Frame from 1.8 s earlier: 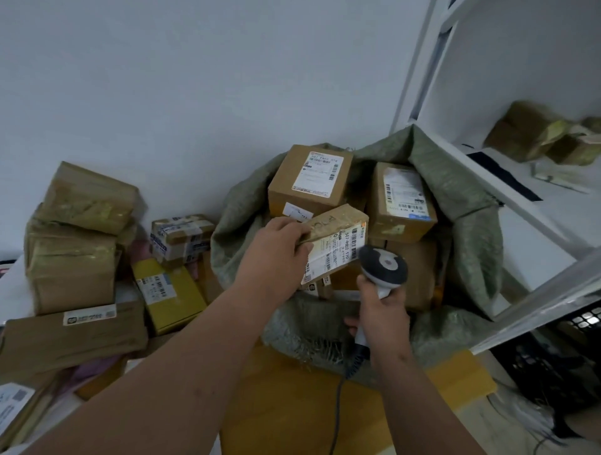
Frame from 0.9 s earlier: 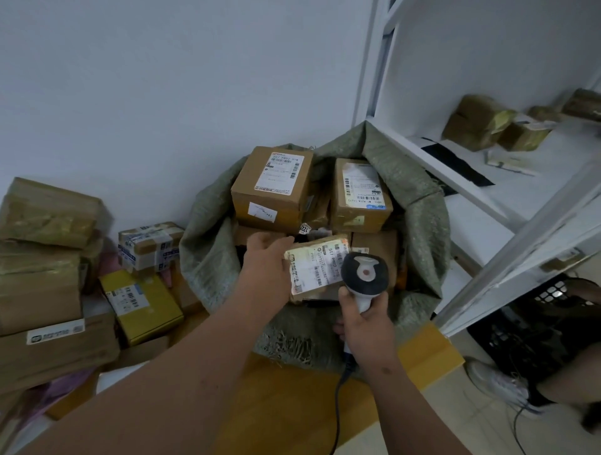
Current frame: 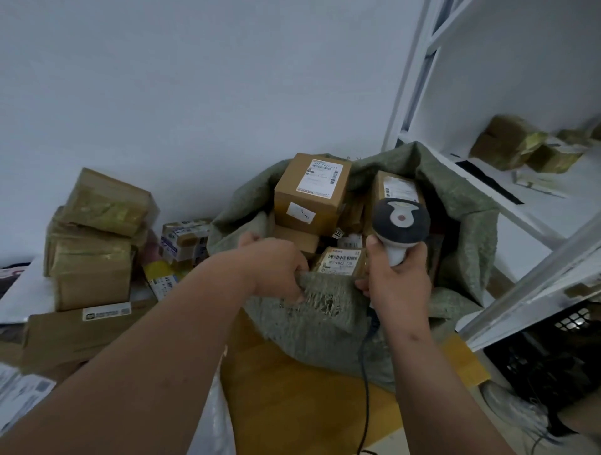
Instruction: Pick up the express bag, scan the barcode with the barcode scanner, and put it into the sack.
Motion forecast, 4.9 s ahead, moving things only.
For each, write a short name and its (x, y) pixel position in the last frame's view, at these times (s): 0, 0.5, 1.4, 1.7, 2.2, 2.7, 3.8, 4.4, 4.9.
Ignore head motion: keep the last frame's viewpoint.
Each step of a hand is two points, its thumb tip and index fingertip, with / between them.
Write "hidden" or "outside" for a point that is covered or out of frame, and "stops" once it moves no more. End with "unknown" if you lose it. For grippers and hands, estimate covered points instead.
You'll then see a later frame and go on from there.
handheld barcode scanner: (399, 235) (230, 273) (114, 294) (125, 208) (134, 195) (172, 214) (103, 261) (75, 290) (50, 299)
green woven sack: (349, 296) (377, 273) stops
taped cardboard box with 010 label: (109, 203) (109, 203) (109, 203) (109, 203) (103, 199) (109, 227) (26, 281) outside (5, 300)
left hand: (304, 289)/(299, 286) (172, 296)/(183, 285) (39, 328)/(29, 307) (57, 250)/(38, 228) (95, 213)/(66, 189) (34, 202)/(38, 223) outside outside outside
right hand: (373, 235)/(389, 239) (206, 278)/(221, 271) (94, 296)/(106, 299) (109, 211)/(116, 213) (119, 194)/(136, 197) (153, 210)/(173, 213) (70, 278)/(94, 257) (51, 301)/(61, 295) (29, 326)/(36, 320)

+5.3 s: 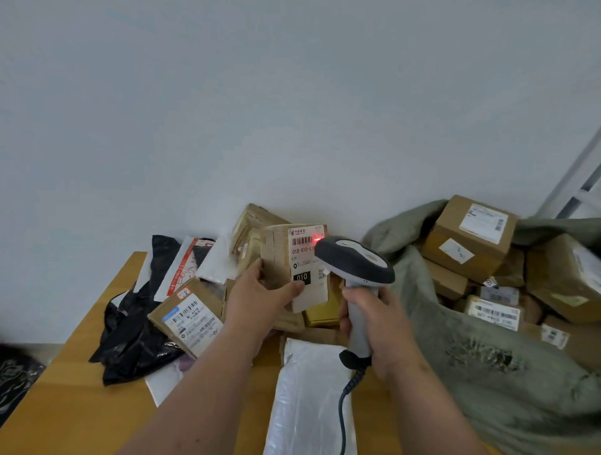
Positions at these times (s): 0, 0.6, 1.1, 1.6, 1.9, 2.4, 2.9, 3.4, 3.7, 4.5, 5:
handheld barcode scanner: (357, 275) (388, 283) (396, 291) (512, 287) (591, 276) (512, 288) (511, 269) (426, 254) (337, 281) (305, 262) (300, 259)
green woven sack: (488, 333) (488, 333) (488, 333) (488, 333) (488, 333) (488, 333) (576, 339) (495, 346) stops
taped cardboard box with 010 label: (295, 265) (315, 272) (324, 271) (424, 236) (492, 242) (435, 270) (416, 274) stops
cardboard box with 203 sticker: (250, 251) (250, 251) (250, 251) (250, 251) (250, 251) (250, 251) (250, 251) (250, 251) (250, 251) (250, 251) (266, 250)
left hand: (302, 281)/(259, 256) (328, 288)/(284, 263) (332, 290)/(292, 254) (444, 256)/(388, 214) (510, 256)/(461, 237) (436, 276)/(430, 271) (415, 250)/(394, 236) (338, 258)/(327, 249) (260, 284)/(249, 272) (261, 263)/(243, 248) (261, 250)/(246, 245)
right hand: (341, 293)/(342, 296) (372, 301)/(368, 302) (378, 301)/(376, 305) (490, 281)/(490, 279) (567, 271)/(575, 264) (497, 283)/(502, 283) (495, 263)/(499, 265) (411, 255)/(410, 262) (319, 282)/(320, 291) (292, 263)/(298, 261) (287, 262)/(292, 256)

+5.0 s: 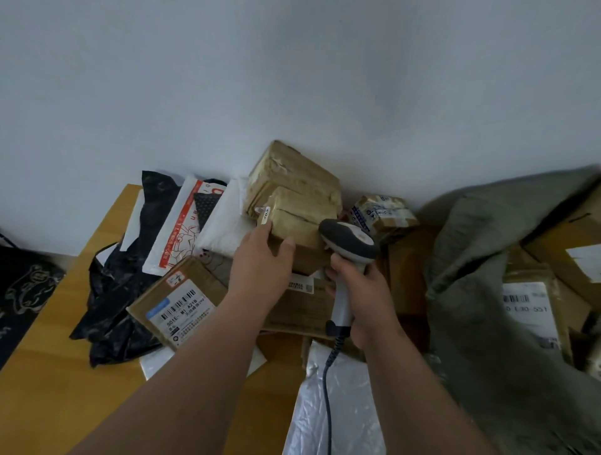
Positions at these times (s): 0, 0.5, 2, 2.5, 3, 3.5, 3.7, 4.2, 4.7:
handheld barcode scanner: (348, 253) (401, 287) outside outside outside outside outside outside outside
cardboard box with 203 sticker: (298, 228) (327, 257) (349, 316) (372, 324) (409, 349) (528, 339) (583, 348) outside outside
left hand: (290, 233)/(268, 216) (275, 280)/(271, 226) (341, 372)/(301, 288) (390, 378)/(343, 294) (449, 403)/(391, 315) outside/(515, 309) outside/(577, 316) outside outside
right hand: (328, 256)/(336, 246) (380, 271)/(383, 271) outside outside outside outside outside outside outside

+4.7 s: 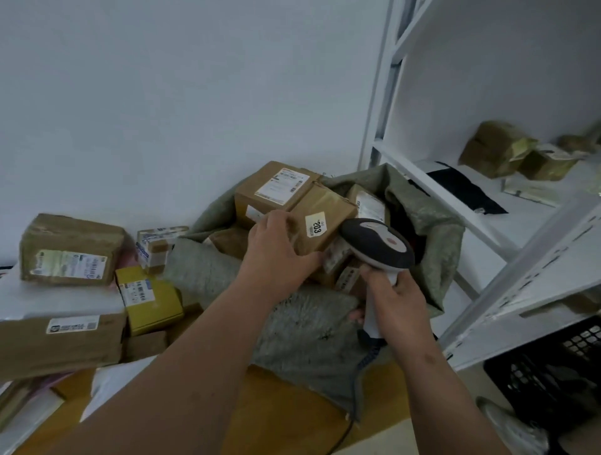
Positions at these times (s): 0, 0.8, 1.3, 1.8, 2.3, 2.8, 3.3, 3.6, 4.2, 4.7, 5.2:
handheld barcode scanner: (377, 256) (373, 247) (314, 259) (92, 315) (72, 320) (96, 322) (98, 307) (68, 315) (49, 339) (54, 339) (100, 326)
cardboard box with 203 sticker: (321, 228) (312, 273) stops
flat brown cardboard box: (61, 344) (61, 344) (61, 344) (61, 344) (61, 344) (43, 342) (30, 325) outside outside outside (24, 345)
left hand: (324, 253)/(294, 213) (293, 289)/(286, 291) (239, 279)/(242, 289) (40, 348)/(49, 346) outside (6, 347)/outside outside outside outside outside (4, 371)/outside
right hand: (363, 264)/(367, 258) (356, 255)/(364, 247) (298, 267)/(310, 265) (73, 328)/(81, 337) (59, 331)/(66, 327) (74, 327)/(99, 321) (75, 316)/(102, 303) (49, 321)/(72, 309) (16, 343)/(50, 332) (7, 365)/(50, 330) (74, 349)/(88, 324)

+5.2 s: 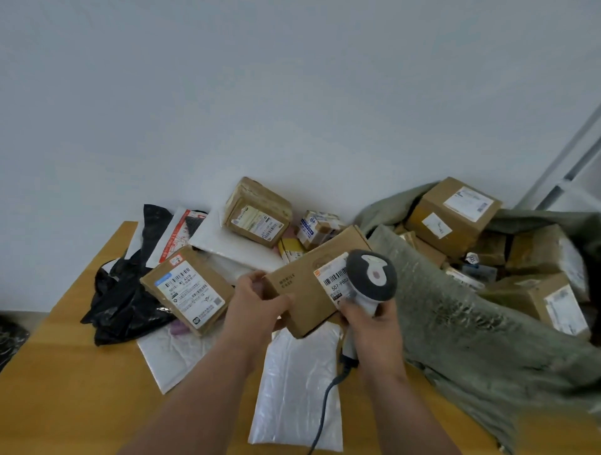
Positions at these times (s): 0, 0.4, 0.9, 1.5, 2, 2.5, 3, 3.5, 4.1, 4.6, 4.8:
handheld barcode scanner: (369, 285) (369, 290) (354, 290) (342, 296) (431, 271) (600, 268) (587, 274) (419, 247) (233, 280) (211, 277) (228, 272)
flat brown cardboard box: (316, 281) (295, 260) (287, 259) (281, 257) (363, 208) (523, 219) (488, 266) stops
cardboard box with blue-and-white label: (188, 290) (188, 290) (188, 290) (188, 290) (188, 290) (188, 290) (188, 290) (188, 290) (195, 294) (202, 297) (212, 284)
left hand: (293, 295)/(271, 275) (264, 267)/(239, 242) (254, 267)/(229, 244) (250, 260)/(231, 230) (339, 225)/(333, 182) (499, 235)/(500, 202) (491, 268)/(488, 252) (332, 255)/(326, 243) (166, 296)/(128, 273) (184, 312)/(160, 284) (192, 297)/(182, 277)
right hand: (343, 296)/(360, 280) (355, 303)/(359, 304) (342, 304)/(349, 318) (328, 310)/(332, 315) (413, 279)/(413, 288) (575, 268)/(572, 269) (563, 275)/(561, 279) (404, 252)/(404, 261) (217, 287)/(229, 280) (203, 287)/(205, 278) (215, 278)/(224, 267)

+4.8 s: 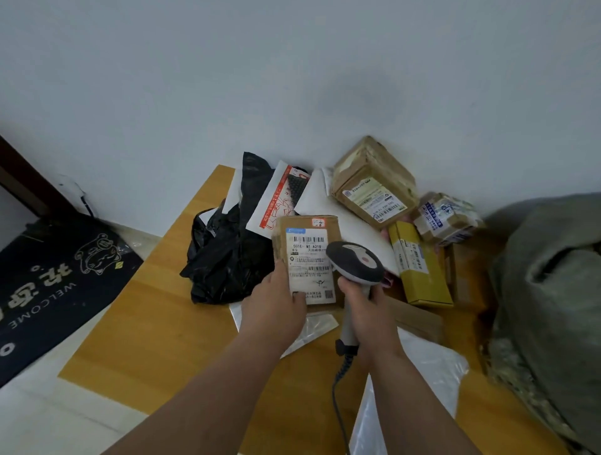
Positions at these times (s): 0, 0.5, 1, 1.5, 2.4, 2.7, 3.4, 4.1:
handheld barcode scanner: (355, 273) (469, 302) (566, 339) outside outside outside outside outside
cardboard box with blue-and-white label: (308, 261) (393, 255) (421, 249) (441, 261) (478, 284) (510, 272) outside outside
left hand: (302, 287)/(291, 259) (407, 299)/(387, 245) (455, 308)/(410, 260) (483, 328)/(431, 274) (511, 357)/(460, 293) (528, 341)/(491, 273) outside outside
right hand: (337, 275)/(350, 265) (445, 305)/(456, 291) (572, 350)/(514, 332) (597, 370)/(578, 371) outside outside outside outside

